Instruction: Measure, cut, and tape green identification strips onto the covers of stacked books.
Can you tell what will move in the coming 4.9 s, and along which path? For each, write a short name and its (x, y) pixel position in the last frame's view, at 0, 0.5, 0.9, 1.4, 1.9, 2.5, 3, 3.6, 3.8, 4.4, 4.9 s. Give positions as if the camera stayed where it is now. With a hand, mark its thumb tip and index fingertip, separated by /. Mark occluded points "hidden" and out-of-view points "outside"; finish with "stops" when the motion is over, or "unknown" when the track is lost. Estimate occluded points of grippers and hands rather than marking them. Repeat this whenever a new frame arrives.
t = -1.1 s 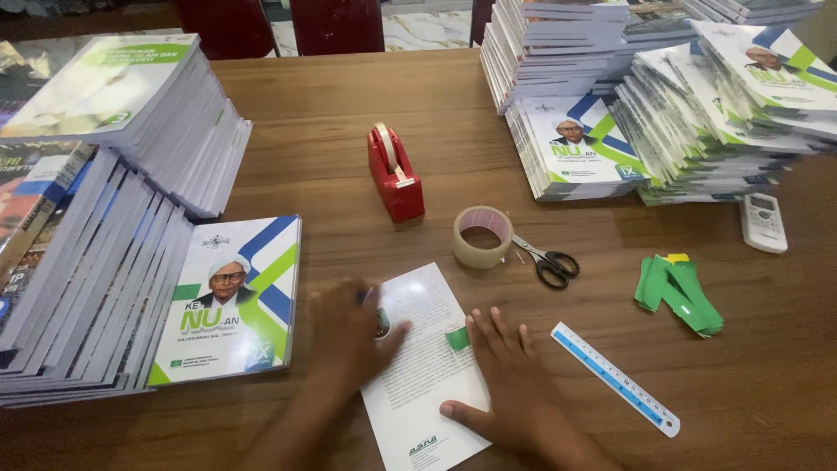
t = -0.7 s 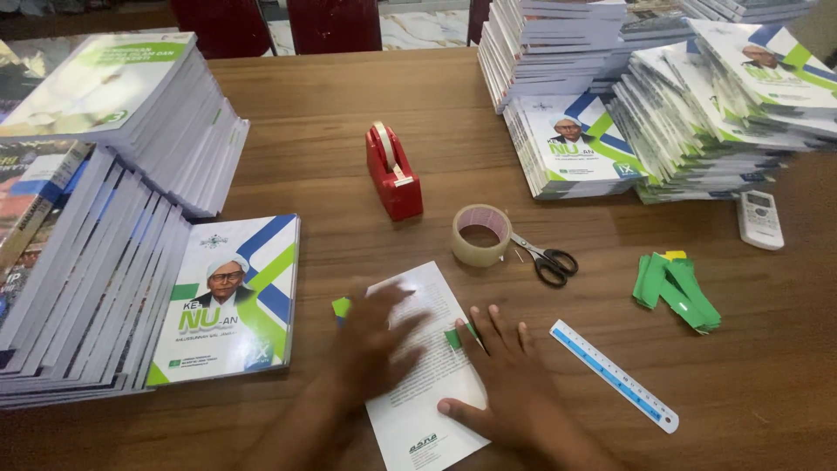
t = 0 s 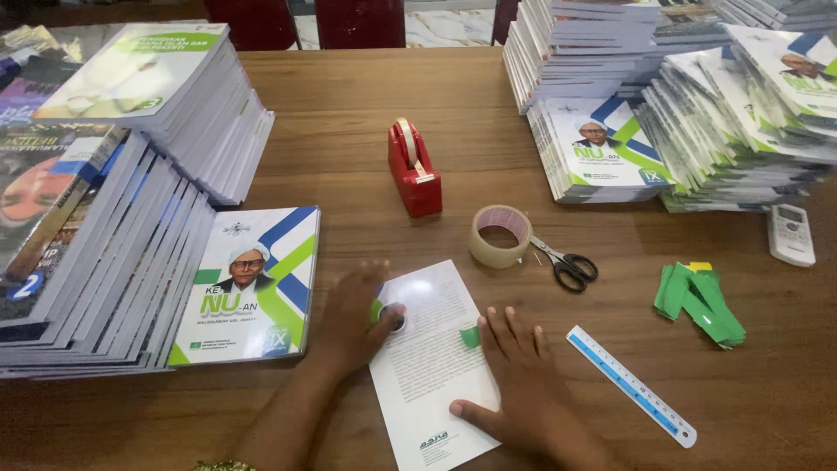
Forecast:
white, green and blue KE-NU-AN book with green strip: (432, 365) (432, 365) (432, 365) (432, 365) (432, 365) (432, 365) (432, 365) (434, 361) (438, 363) (461, 317) (459, 330)
left hand: (400, 307)/(386, 265) (404, 313)/(396, 278) (402, 313)/(399, 285) (403, 313)/(399, 286) (405, 312)/(401, 285) (403, 313)/(398, 291) (403, 311)/(401, 285) (400, 308)/(392, 279) (381, 292)/(376, 278) (347, 277)/(351, 269) (437, 339)/(429, 289)
right hand: (451, 405)/(481, 320) (450, 404)/(451, 340) (451, 402)/(457, 339) (448, 399)/(449, 329) (449, 398)/(454, 331) (451, 402)/(461, 360) (450, 396)/(450, 343) (452, 392)/(484, 320) (468, 386)/(497, 338) (500, 370)/(480, 357) (451, 433)/(468, 377)

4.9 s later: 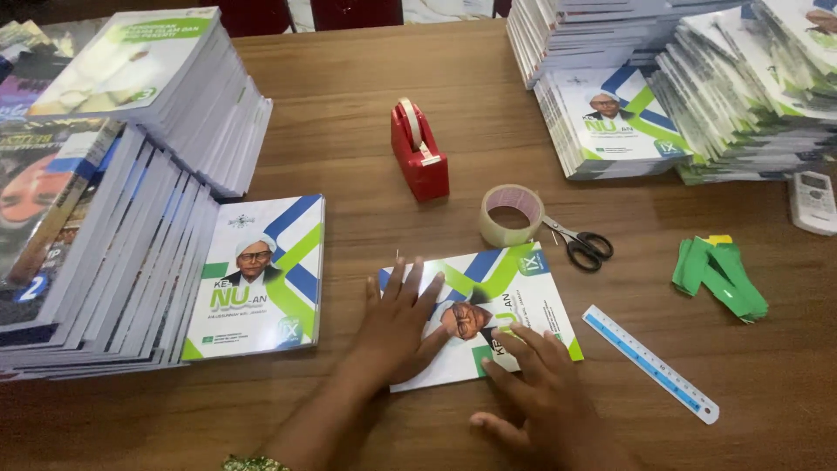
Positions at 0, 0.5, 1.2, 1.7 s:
left hand: (451, 326)/(441, 275) (449, 327)/(437, 278) (448, 325)/(432, 277) (415, 300)/(382, 245)
right hand: (469, 420)/(485, 364) (468, 408)/(482, 356) (486, 379)/(487, 356) (484, 433)/(502, 378)

